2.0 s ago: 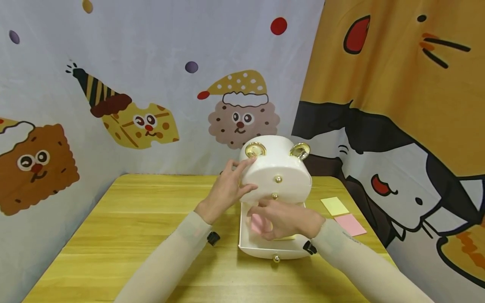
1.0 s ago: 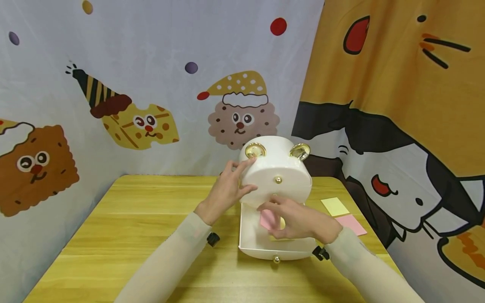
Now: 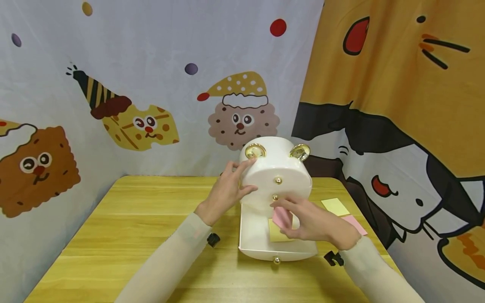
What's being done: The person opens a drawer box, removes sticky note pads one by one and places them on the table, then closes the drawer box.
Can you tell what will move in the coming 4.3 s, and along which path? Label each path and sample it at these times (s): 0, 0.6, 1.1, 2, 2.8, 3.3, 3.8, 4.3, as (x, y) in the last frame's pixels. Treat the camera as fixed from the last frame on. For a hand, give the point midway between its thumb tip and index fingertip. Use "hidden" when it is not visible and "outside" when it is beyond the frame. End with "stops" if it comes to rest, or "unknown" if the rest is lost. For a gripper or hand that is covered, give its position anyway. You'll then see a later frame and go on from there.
pink sticky note pad: (283, 218) (295, 215) (303, 212) (320, 210) (323, 210) (319, 210) (315, 212) (314, 213)
right hand: (278, 220) (291, 216) (299, 213) (315, 212) (318, 211) (315, 210) (314, 214) (315, 217)

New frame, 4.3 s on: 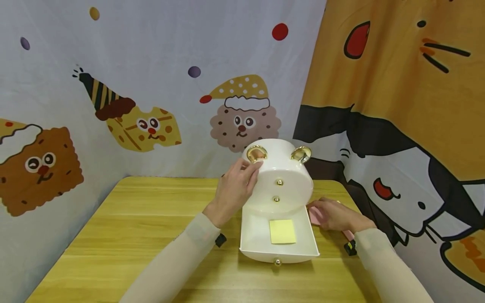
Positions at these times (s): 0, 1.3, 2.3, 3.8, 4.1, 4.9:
right hand: (316, 219) (315, 217) (315, 215) (299, 216) (294, 218) (284, 223)

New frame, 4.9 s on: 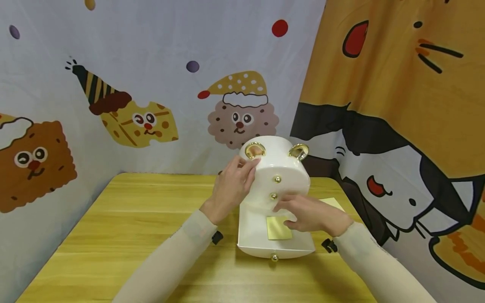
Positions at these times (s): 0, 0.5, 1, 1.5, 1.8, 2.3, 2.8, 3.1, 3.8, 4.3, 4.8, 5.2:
right hand: (281, 220) (278, 226) (277, 229) (277, 232) (276, 234) (276, 236) (276, 236) (276, 237) (275, 237) (275, 237) (277, 235) (278, 232)

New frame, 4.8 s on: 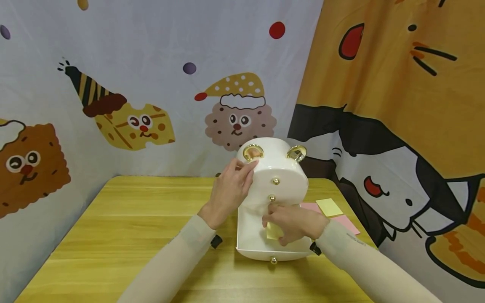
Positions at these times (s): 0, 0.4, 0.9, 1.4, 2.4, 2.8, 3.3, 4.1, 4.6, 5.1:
yellow sticky note pad: (274, 230) (276, 228) (279, 226) (284, 224) (296, 220) (303, 218) (309, 217) (317, 219) (318, 222) (318, 226)
right hand: (275, 237) (277, 234) (278, 232) (282, 228) (293, 223) (300, 222) (304, 221) (315, 223) (317, 226) (316, 228)

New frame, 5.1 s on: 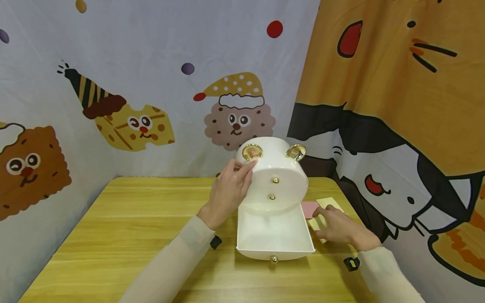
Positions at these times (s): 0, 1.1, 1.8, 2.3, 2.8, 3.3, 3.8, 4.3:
right hand: (317, 227) (316, 229) (317, 229) (317, 228) (316, 221) (317, 219) (316, 217) (315, 215)

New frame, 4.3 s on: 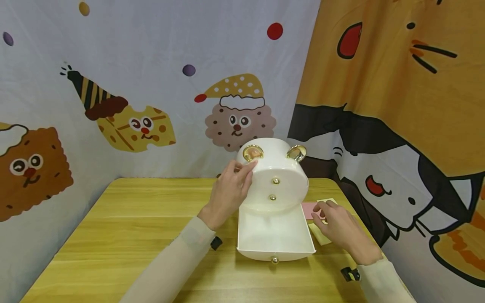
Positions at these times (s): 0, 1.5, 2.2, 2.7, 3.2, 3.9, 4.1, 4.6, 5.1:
right hand: (316, 216) (299, 226) (289, 236) (281, 250) (277, 263) (272, 269) (270, 271) (274, 269) (278, 261)

